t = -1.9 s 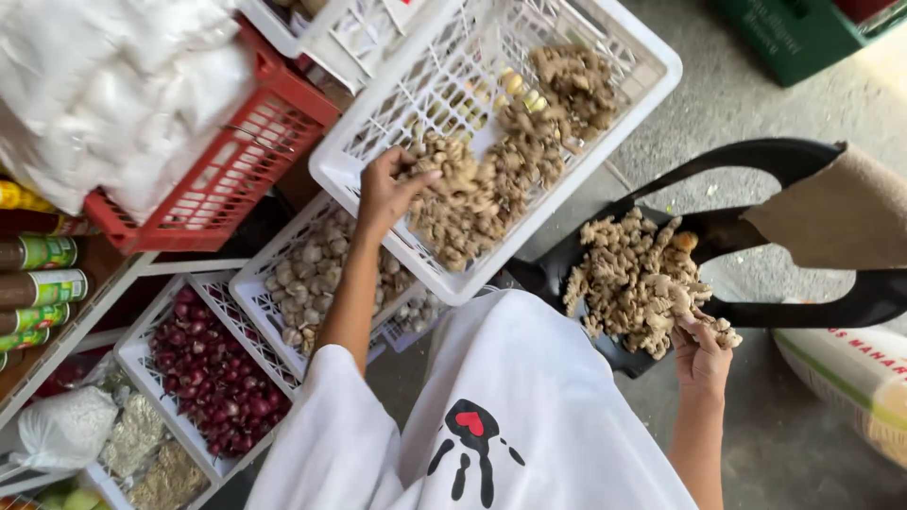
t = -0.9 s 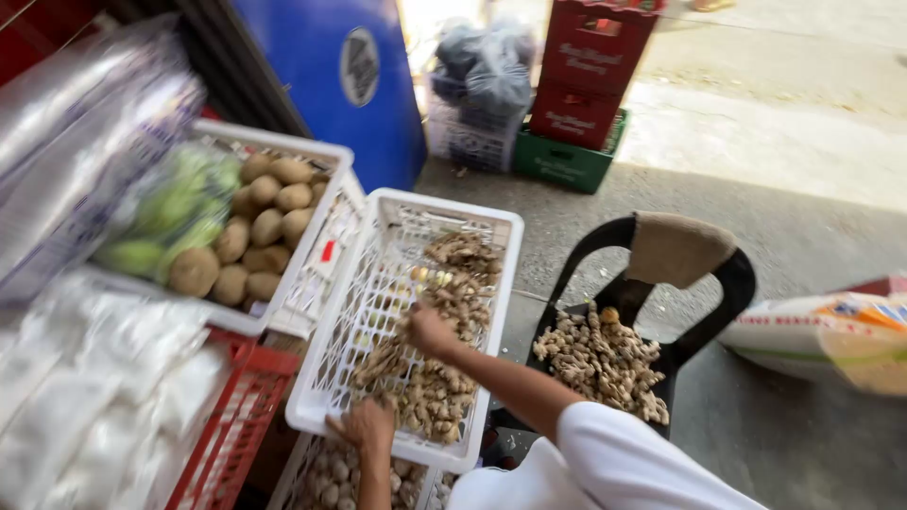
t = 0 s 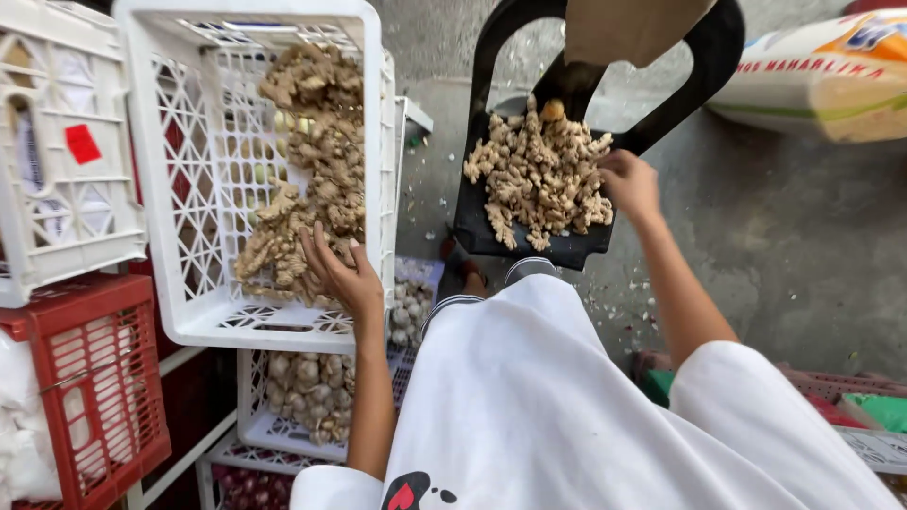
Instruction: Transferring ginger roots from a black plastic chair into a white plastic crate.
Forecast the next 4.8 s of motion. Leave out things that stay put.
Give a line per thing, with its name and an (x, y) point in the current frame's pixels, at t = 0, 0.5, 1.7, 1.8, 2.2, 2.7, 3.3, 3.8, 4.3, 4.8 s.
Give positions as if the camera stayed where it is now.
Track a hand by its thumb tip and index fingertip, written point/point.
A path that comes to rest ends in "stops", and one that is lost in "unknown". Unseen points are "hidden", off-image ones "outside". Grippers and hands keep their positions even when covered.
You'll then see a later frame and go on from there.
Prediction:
large ginger bunch: (507, 213) (507, 213) (509, 168) (518, 178) (534, 176) (535, 189) (433, 164) (229, 181) (213, 206) (222, 220)
knobby ginger bunch: (588, 205) (588, 205) (588, 205) (588, 205) (600, 192) (577, 171) (591, 179) (282, 143) (277, 177) (277, 177)
left hand: (355, 239)/(322, 222) (493, 226)/(487, 210) (496, 190)/(492, 181) (503, 193)/(505, 179) (518, 187)/(520, 175) (525, 214)/(523, 206) (446, 197)/(439, 179) (210, 170)/(215, 167) (193, 190)/(197, 197) (203, 216)/(193, 221)
right hand: (594, 177)/(597, 166) (573, 216)/(594, 192) (577, 205)/(594, 192) (578, 205)/(594, 193) (588, 184)/(598, 178) (575, 174)/(583, 164) (593, 167)/(580, 157) (273, 137)/(272, 136) (402, 50)/(398, 39) (496, 197)/(477, 178)

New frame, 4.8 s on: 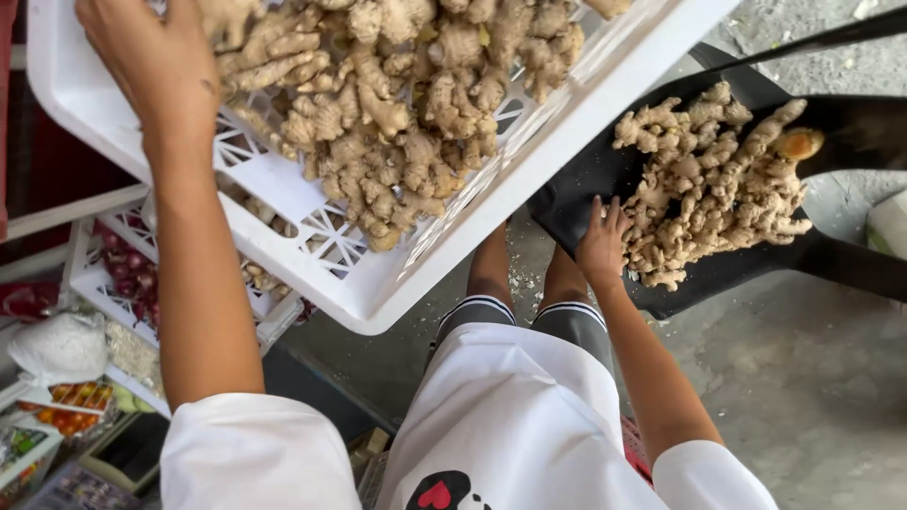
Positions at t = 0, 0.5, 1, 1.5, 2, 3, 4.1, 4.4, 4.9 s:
thick ginger cluster: hidden hidden hidden hidden hidden (830, 336) (734, 254) (796, 284) outside
wide ginger cluster: hidden hidden hidden hidden hidden (763, 230) (763, 230) (772, 211) (798, 204)
left hand: outside (231, 89)/(181, 46) (213, 112)/(190, 51) (129, 112)/(128, 41) (109, 136)/(105, 68) (753, 282)/(778, 257) (740, 264)/(730, 223) (793, 308)/(764, 229) outside
right hand: (594, 238)/(599, 200) (600, 229)/(609, 210) (618, 208)/(624, 205) (548, 58)/(536, 38) (388, 126)/(368, 115) (719, 304)/(723, 296) (807, 246)/(815, 229) (772, 226)/(819, 205) (816, 221)/(849, 204)

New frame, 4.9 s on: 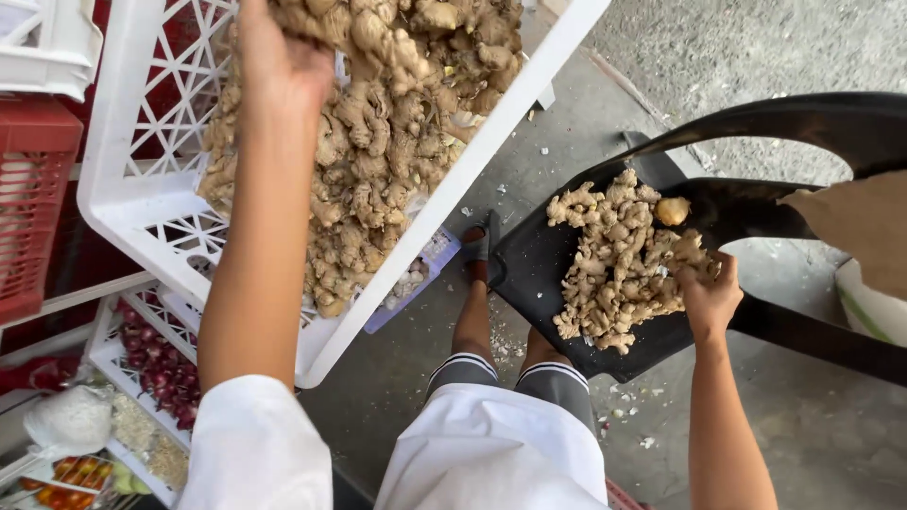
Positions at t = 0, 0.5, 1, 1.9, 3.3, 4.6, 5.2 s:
white plastic crate: (326, 120) (326, 120) (326, 120) (326, 120) (326, 120) (398, 82) (349, 117)
thick ginger cluster: (354, 28) (324, 43) hidden hidden hidden hidden hidden
wide ginger cluster: (683, 258) (723, 246) outside outside outside outside hidden
left hand: outside (302, 33)/outside (249, 116)/(174, 91) (270, 113)/(182, 77) (287, 117)/(246, 90) (151, 223)/(191, 204) (172, 256)/(151, 241)
right hand: (687, 273)/(714, 257) (733, 279)/(757, 235) outside outside outside (531, 78)/(565, 24) (611, 140)/(593, 99)

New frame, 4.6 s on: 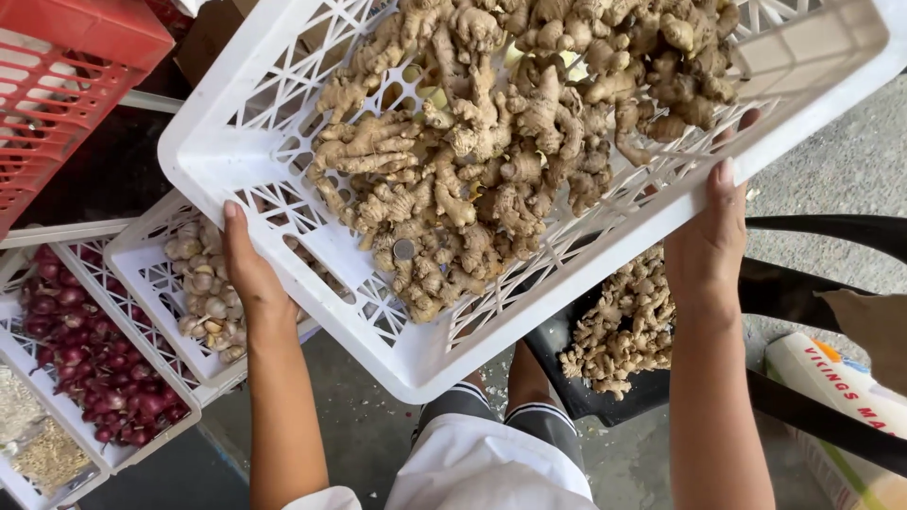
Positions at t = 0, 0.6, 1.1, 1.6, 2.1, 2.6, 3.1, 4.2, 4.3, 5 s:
white plastic crate: (510, 127) (445, 146) (467, 60) stops
long pale ginger root: hidden (602, 340) (602, 340) (612, 328) (673, 335) (610, 345) (373, 217) hidden hidden hidden
elongated ginger cluster: (678, 359) (678, 359) (678, 359) (652, 363) (707, 351) (681, 386) (721, 322) hidden hidden hidden
left hand: (227, 215)/(259, 198) (252, 260)/(214, 235) (488, 340)/(487, 331) (610, 334)/(599, 309) (637, 351)/(627, 345) (529, 356)/(524, 344) (370, 267)/(368, 261) (266, 165)/(269, 166) (264, 158)/(278, 158) (540, 366)/(546, 355)
right hand: (715, 176)/(729, 132) (787, 250)/(749, 205) (670, 372)/(674, 362) (636, 360)/(646, 375) (683, 352)/(699, 359) (687, 395)/(702, 396) (738, 335)/(758, 333) (641, 261)/(646, 241) (682, 346)/(687, 333) (579, 381)/(593, 379)

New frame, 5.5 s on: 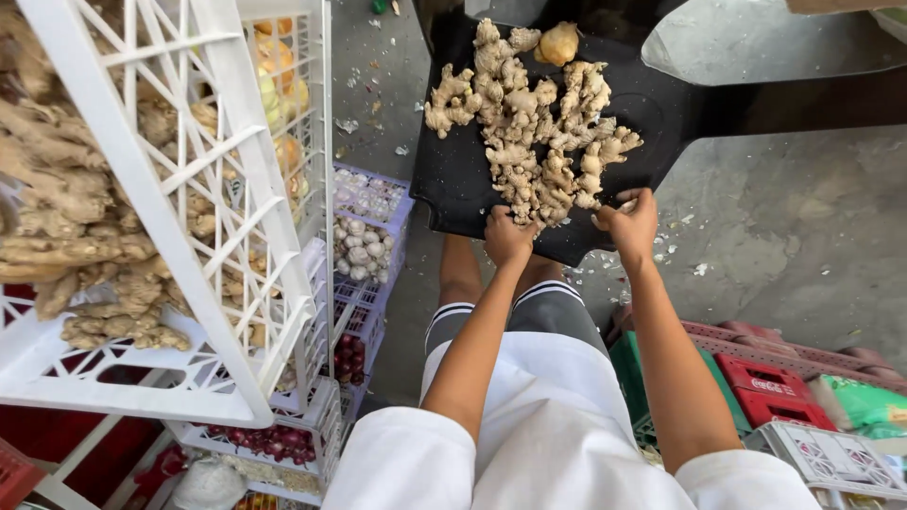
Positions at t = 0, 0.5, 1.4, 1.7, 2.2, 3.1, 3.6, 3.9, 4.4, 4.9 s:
pale ginger bunch: (517, 181) (510, 182) (511, 157) (519, 179) (399, 314) (20, 256) (33, 289) (33, 289) hidden hidden
small ginger cluster: (607, 153) (591, 149) (580, 148) (612, 161) (636, 135) (13, 235) hidden hidden hidden hidden
bunch of small ginger pieces: (582, 96) (582, 96) (582, 96) (582, 96) (582, 96) (582, 96) (582, 96) (582, 96) (589, 77) (595, 77)
left hand: (537, 226)/(509, 212) (520, 234)/(516, 220) (528, 189)/(524, 178) (521, 210)/(515, 197) (405, 356)/(384, 308) (91, 306)/(22, 307) (130, 331)/outside (338, 287)/(326, 270) (553, 189)/(542, 157) (573, 157)/(542, 140)
right hand: (601, 214)/(619, 199) (574, 168)/(601, 158) (560, 177)/(583, 155) (585, 175)/(607, 156) (598, 154)/(635, 120) (85, 297)/(41, 233) (453, 137)/(455, 112) (564, 188)/(567, 173) (596, 126)/(612, 84) (590, 130)/(604, 105)

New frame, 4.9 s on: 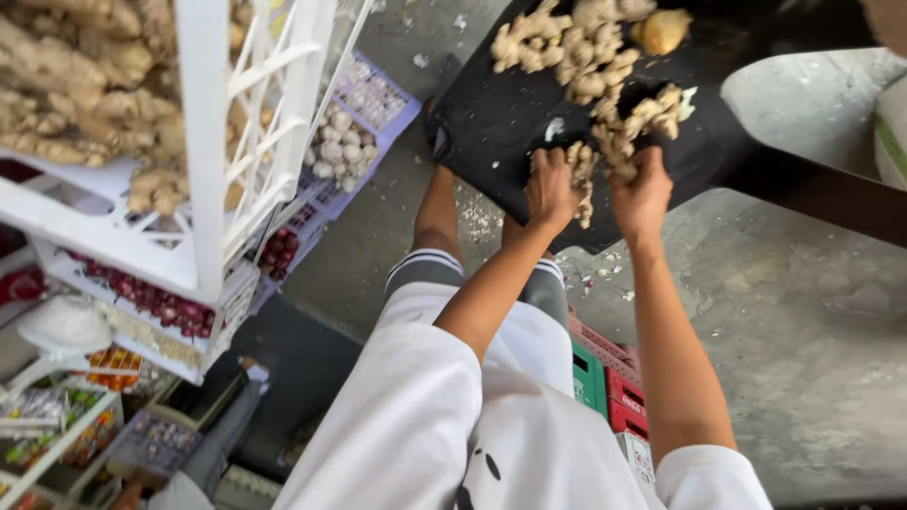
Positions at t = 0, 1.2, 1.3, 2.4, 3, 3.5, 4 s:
stubby ginger cluster: (529, 40) (542, 27) (547, 26) (45, 234) (172, 118) hidden hidden
bunch of small ginger pieces: (635, 127) (600, 118) (597, 122) hidden hidden hidden hidden
left hand: (579, 189)/(562, 160) (543, 70)/(545, 56) (544, 78)/(549, 55) (191, 288)/(80, 255) (242, 159)/(187, 134) (80, 173)/(27, 152) (371, 237)/(356, 211)
right hand: (609, 177)/(634, 163) (598, 142)/(629, 111) (607, 143)/(627, 115) (615, 116)/(656, 13) unknown

